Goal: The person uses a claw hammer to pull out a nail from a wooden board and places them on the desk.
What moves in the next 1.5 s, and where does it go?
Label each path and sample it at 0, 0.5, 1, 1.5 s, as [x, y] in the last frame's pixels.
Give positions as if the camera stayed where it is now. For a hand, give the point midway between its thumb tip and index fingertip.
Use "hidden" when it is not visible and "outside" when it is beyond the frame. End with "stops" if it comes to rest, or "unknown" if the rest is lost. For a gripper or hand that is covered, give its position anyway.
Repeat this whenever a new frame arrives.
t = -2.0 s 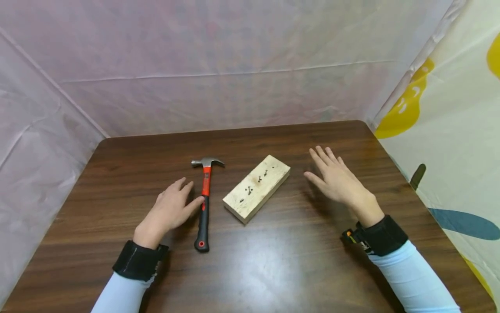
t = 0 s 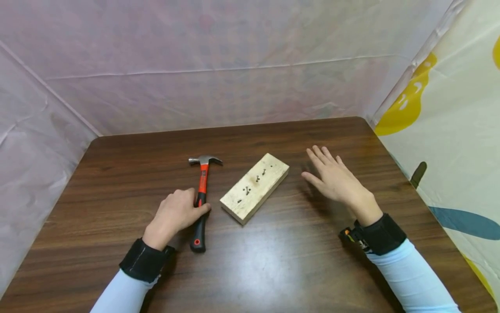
left hand: [201, 207] [198, 199] stops

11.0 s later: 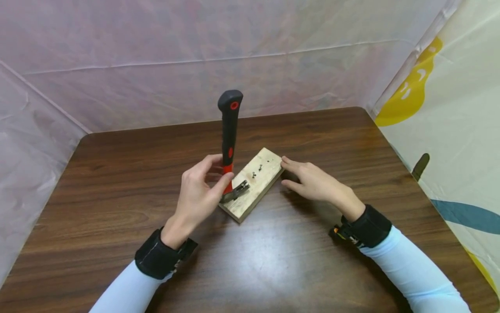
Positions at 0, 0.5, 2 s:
red and black claw hammer: [228, 151] [219, 155] [196, 163]
left hand: [230, 166] [226, 170] [213, 174]

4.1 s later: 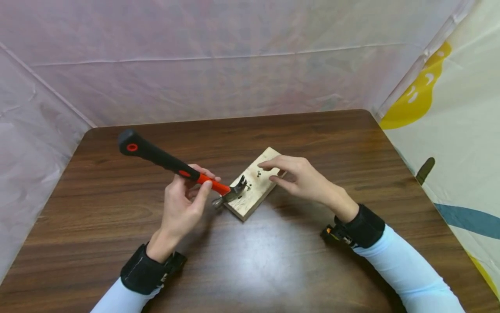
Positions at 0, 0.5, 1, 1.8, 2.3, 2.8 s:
red and black claw hammer: [184, 170] [185, 171] [189, 169] [195, 166] stops
small metal nail: [243, 183] [243, 185] [246, 186] [252, 184] [255, 179] [283, 157]
left hand: [209, 176] [210, 176] [212, 175] [219, 172] stops
right hand: [262, 172] [246, 184] [245, 186] [250, 185] [255, 179] [281, 157]

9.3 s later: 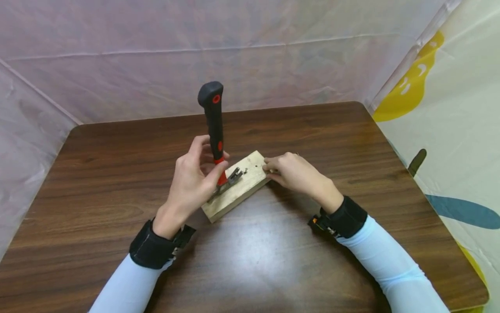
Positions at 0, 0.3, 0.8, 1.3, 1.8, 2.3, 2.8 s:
red and black claw hammer: [217, 143] [212, 145] [207, 149] [202, 151] [200, 154] [193, 157] [187, 159]
left hand: [224, 153] [221, 156] [218, 158] [214, 159] [214, 162] [210, 165] [204, 168]
right hand: [262, 174] [263, 174] [262, 172] [259, 166] [248, 171] [245, 175] [236, 177]

